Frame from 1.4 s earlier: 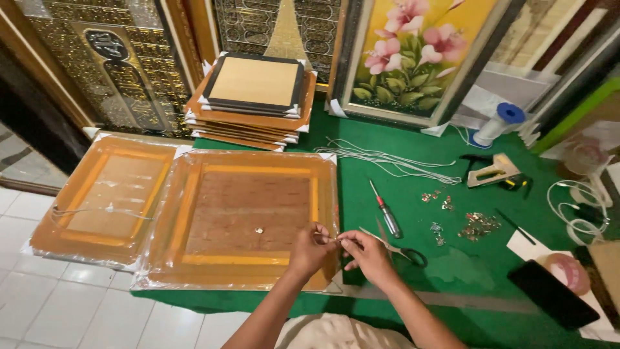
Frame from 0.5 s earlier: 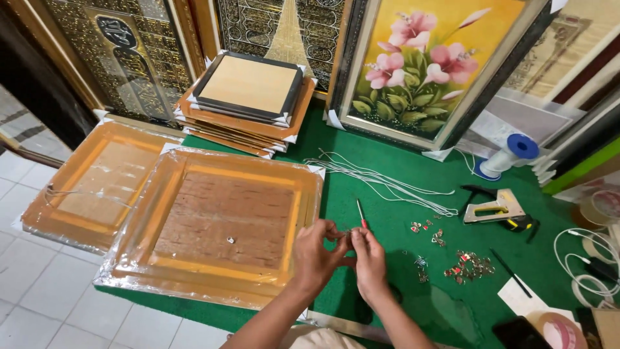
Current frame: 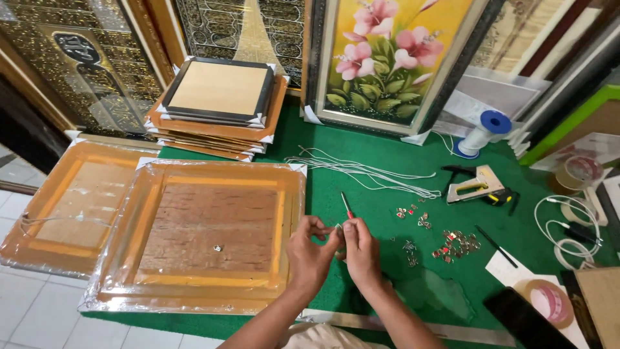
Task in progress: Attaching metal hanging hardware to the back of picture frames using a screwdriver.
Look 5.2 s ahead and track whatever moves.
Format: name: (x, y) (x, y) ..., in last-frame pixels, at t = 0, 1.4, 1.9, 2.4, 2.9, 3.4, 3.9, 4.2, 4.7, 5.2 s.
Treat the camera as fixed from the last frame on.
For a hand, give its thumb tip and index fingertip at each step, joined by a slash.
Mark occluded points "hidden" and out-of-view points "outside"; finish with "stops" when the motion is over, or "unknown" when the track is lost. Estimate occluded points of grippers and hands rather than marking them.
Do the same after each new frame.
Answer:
screwdriver with red collar: (351, 215) (351, 218) (249, 268) (219, 274) (200, 259) (193, 263) (195, 265) (230, 255) (233, 282) (206, 313)
small metal hanger with screw: (338, 227) (283, 263) (219, 260) (173, 265) (191, 264) (179, 265) (188, 264) (199, 268) (217, 301) (217, 302)
left hand: (337, 231)/(323, 230) (283, 263)/(284, 257) (215, 263)/(216, 258) (170, 269)/(171, 266) (186, 265)/(188, 263) (176, 266)/(181, 263) (189, 268)/(193, 264) (199, 264)/(202, 260) (213, 305)/(214, 298) (213, 303)/(216, 302)
right hand: (348, 225)/(342, 230) (367, 234)/(365, 230) (198, 298)/(200, 271) (223, 259)/(208, 272) (214, 252)/(216, 236) (167, 270)/(163, 265) (166, 275)/(152, 275) (198, 274)/(220, 266) (250, 302)/(249, 276) (227, 326)/(221, 306)

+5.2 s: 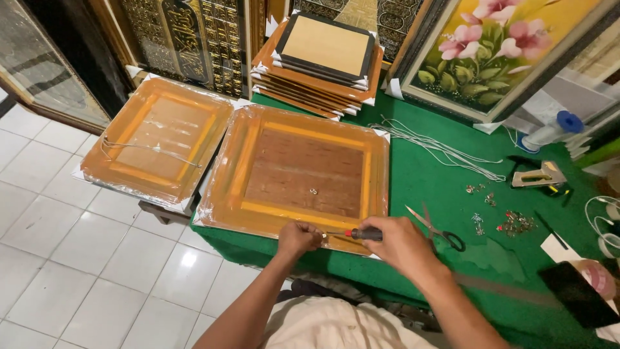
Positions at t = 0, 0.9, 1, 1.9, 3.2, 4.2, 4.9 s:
screwdriver with red collar: (352, 234) (349, 235) (347, 234) (333, 230) (330, 233) (328, 229) (335, 234)
right hand: (369, 246)/(361, 231) (363, 242)/(354, 232) (360, 242)/(349, 231) (335, 231)/(342, 232) (321, 224)/(351, 222) (340, 229)/(333, 233) (347, 233)/(349, 235)

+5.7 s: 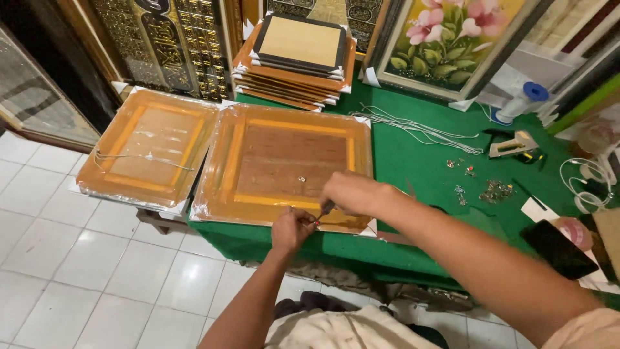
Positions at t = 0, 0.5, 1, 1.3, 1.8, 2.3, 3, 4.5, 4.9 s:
right hand: (332, 205)/(329, 210) (322, 206)/(326, 191) (321, 201)/(329, 207) (321, 204)/(330, 210) (322, 208)/(326, 212) (321, 208)/(326, 211) (326, 210)/(332, 214) (323, 200)/(334, 203) (328, 207)/(325, 210)

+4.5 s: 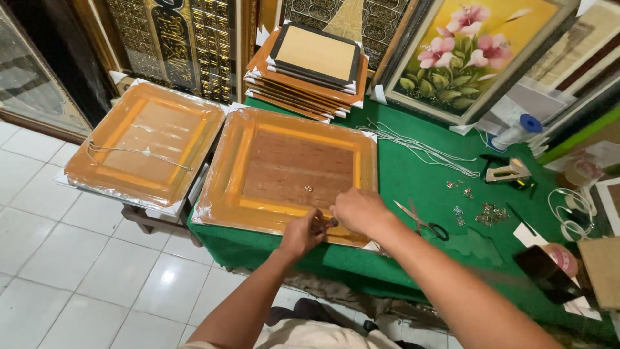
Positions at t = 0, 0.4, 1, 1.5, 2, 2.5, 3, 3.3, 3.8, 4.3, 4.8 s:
right hand: (338, 212)/(347, 216) (345, 220)/(341, 222) (343, 218)/(339, 221) (340, 223)/(336, 200) (337, 209)/(343, 213) (326, 204)/(341, 217) (324, 211)/(341, 213) (326, 214)/(337, 217) (328, 221)/(337, 217) (338, 212)/(336, 213) (328, 209)/(347, 210)

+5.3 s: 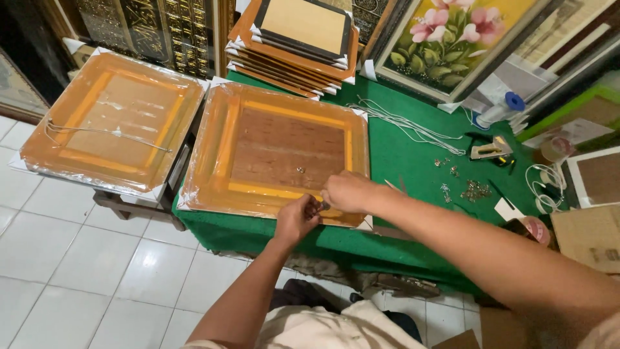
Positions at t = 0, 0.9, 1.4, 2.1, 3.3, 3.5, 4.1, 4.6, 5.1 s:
screwdriver with red collar: (325, 206) (320, 203) (316, 202) (318, 206) (322, 198) (320, 203) (321, 202) (313, 199) (313, 205)
left hand: (319, 220)/(315, 206) (318, 217)/(313, 206) (318, 218)/(312, 207) (317, 219)/(311, 208) (313, 220)/(302, 189) (312, 217)/(296, 186) stops
right hand: (324, 194)/(338, 201) (321, 203)/(316, 181) (318, 197)/(327, 203) (320, 211)/(325, 211) (338, 199)/(316, 188) (327, 199)/(332, 208) (336, 199)/(343, 204) (310, 199)/(315, 206) (316, 205)/(318, 207)

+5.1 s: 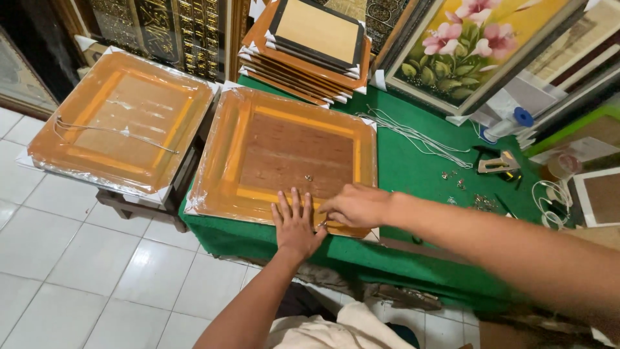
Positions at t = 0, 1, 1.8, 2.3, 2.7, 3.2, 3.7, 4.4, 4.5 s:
screwdriver with red collar: (327, 216) (336, 209) (337, 211) (327, 212) (326, 218) (331, 214) (340, 215) (350, 235) (356, 216)
right hand: (331, 216)/(332, 219) (332, 215)/(348, 204) (348, 202)/(352, 203) (325, 205)/(333, 204) (339, 213)/(349, 218) (331, 212)/(340, 204) (348, 218)/(342, 219) (351, 256)/(346, 247) (353, 236)/(357, 236)

